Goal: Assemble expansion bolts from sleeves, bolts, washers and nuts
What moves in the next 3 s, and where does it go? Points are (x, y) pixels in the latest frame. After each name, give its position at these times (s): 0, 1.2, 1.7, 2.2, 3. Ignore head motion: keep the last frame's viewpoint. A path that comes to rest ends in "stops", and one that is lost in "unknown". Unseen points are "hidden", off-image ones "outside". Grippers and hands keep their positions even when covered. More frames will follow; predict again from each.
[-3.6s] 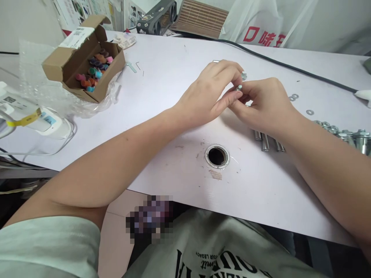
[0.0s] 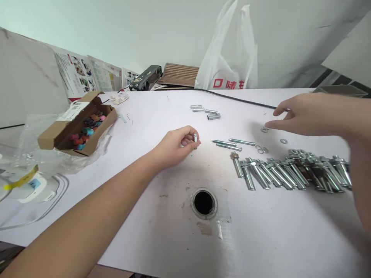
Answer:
small metal washer: (257, 147) (257, 147) (257, 148) (233, 134) (193, 136)

